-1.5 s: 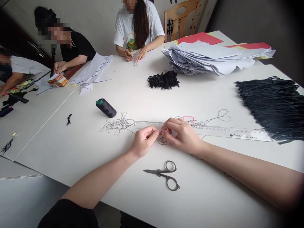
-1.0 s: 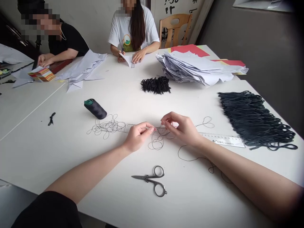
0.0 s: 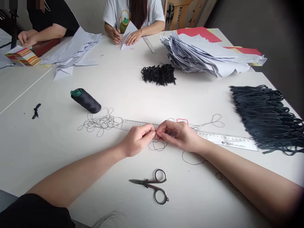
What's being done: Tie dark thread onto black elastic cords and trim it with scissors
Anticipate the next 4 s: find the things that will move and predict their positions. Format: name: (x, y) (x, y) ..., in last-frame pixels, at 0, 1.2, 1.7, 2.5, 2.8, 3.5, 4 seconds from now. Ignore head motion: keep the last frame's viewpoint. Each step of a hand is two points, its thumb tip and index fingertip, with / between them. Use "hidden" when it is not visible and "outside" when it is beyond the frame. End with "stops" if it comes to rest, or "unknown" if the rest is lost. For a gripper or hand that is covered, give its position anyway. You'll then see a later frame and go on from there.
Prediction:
left hand: (155, 132)/(150, 140) (157, 129)/(155, 134) (156, 129)/(154, 134) (157, 130)/(155, 134) (157, 131)/(155, 134) (156, 130)/(153, 133) (158, 131)/(157, 133)
right hand: (159, 135)/(158, 135) (160, 130)/(160, 132) (161, 129)/(159, 129) (160, 132)/(159, 132) (160, 132)/(160, 132) (162, 128)/(161, 129) (160, 131)/(160, 131)

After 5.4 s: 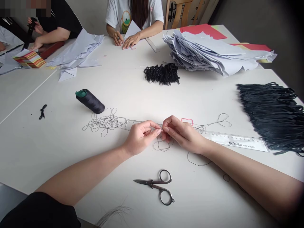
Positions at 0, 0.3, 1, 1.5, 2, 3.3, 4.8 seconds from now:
left hand: (162, 130)/(160, 132) (163, 131)/(160, 133) (160, 129)/(159, 134) stops

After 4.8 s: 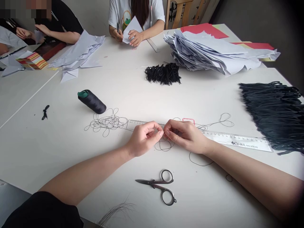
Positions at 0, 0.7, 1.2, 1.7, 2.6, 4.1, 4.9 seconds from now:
left hand: (163, 132)/(160, 136) (164, 134)/(160, 136) (162, 134)/(159, 135) (162, 134)/(159, 135) (162, 133)/(159, 135) (163, 126)/(160, 132) (164, 129)/(162, 135)

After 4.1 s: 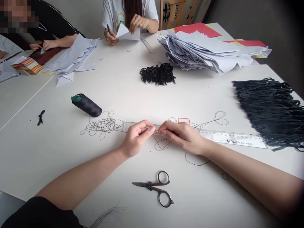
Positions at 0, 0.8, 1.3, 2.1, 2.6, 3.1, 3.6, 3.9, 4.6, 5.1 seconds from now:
right hand: (164, 131)/(161, 136) (167, 133)/(164, 138) (164, 130)/(162, 128) (165, 129)/(164, 133) (164, 131)/(164, 135) stops

